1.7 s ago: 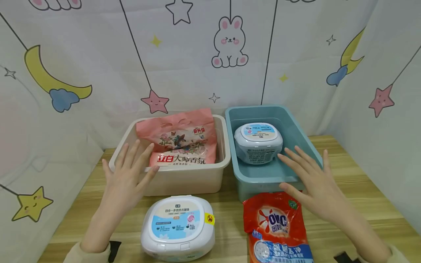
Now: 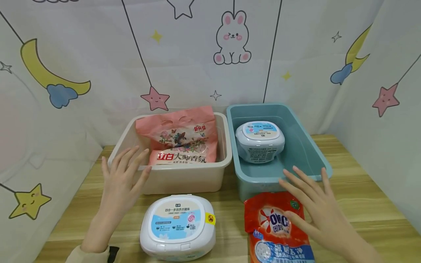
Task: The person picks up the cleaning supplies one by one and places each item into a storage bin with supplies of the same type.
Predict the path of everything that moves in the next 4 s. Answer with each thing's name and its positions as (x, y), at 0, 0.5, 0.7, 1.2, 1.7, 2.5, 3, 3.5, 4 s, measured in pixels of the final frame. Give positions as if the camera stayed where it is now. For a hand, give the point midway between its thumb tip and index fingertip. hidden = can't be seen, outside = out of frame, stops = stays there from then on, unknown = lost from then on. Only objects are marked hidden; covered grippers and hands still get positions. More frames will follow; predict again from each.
left hand: (148, 159) (148, 160) (148, 160) (147, 162) (146, 166) stops
right hand: (275, 195) (278, 203) (279, 207) (280, 215) (275, 221) (272, 228) (268, 234) (267, 240) (268, 245)

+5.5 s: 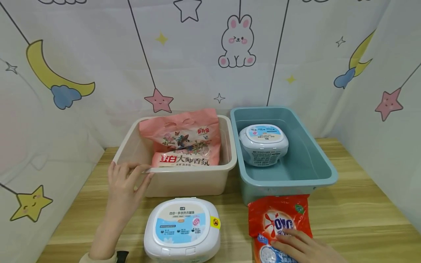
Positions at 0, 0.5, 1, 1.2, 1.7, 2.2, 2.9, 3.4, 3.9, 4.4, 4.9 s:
red OMO detergent bag: (283, 237) (282, 237) (281, 238) (281, 238) (282, 241) (284, 246) (283, 249) (284, 250) (284, 248) (283, 245) (286, 243)
right hand: (272, 259) (269, 262) outside outside outside outside outside outside outside outside outside

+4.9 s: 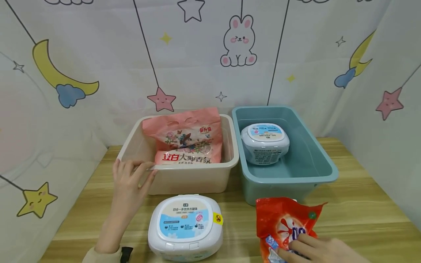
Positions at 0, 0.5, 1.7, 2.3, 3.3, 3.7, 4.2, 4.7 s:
red OMO detergent bag: (288, 238) (291, 232) (293, 227) (290, 220) (281, 211) (278, 210) (276, 206) (273, 202)
right hand: outside outside (285, 259) (284, 256) (277, 247) (276, 246) (275, 244) (275, 230)

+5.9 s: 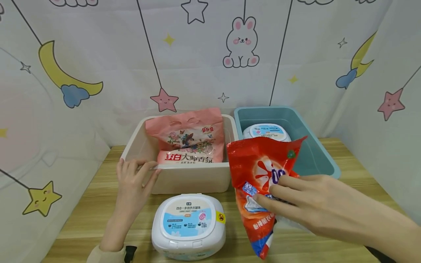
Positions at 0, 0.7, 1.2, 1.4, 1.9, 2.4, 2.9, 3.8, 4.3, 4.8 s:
red OMO detergent bag: (264, 187) (257, 176) (252, 166) (250, 164) (245, 157) (241, 150) (241, 141) (234, 127) (229, 124) (223, 125)
right hand: (269, 211) (259, 198) (254, 186) (252, 185) (248, 178) (242, 170) (239, 158) (227, 139) (220, 135) (214, 134)

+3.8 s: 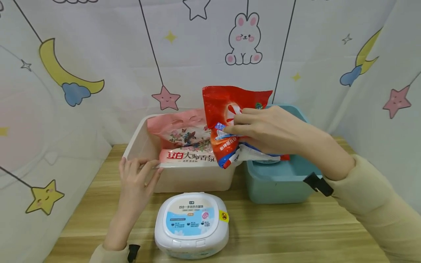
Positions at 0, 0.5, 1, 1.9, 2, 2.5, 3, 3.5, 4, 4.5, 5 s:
red OMO detergent bag: (237, 126) (232, 122) (226, 124) (215, 125) (215, 125) (210, 128) (210, 131) (208, 133) (208, 136) (209, 141) (209, 144)
right hand: (230, 138) (223, 134) (217, 133) (204, 135) (203, 135) (197, 135) (195, 136) (191, 137) (193, 140) (196, 145) (198, 148)

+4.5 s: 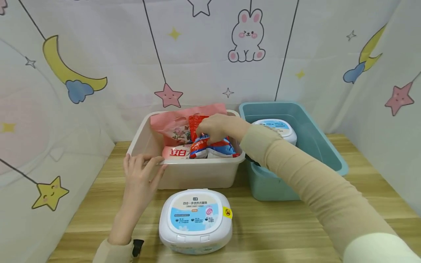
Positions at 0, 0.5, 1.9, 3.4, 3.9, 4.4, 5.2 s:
right hand: (199, 142) (201, 146) (211, 146) (224, 149) (232, 147) (239, 150) (247, 154)

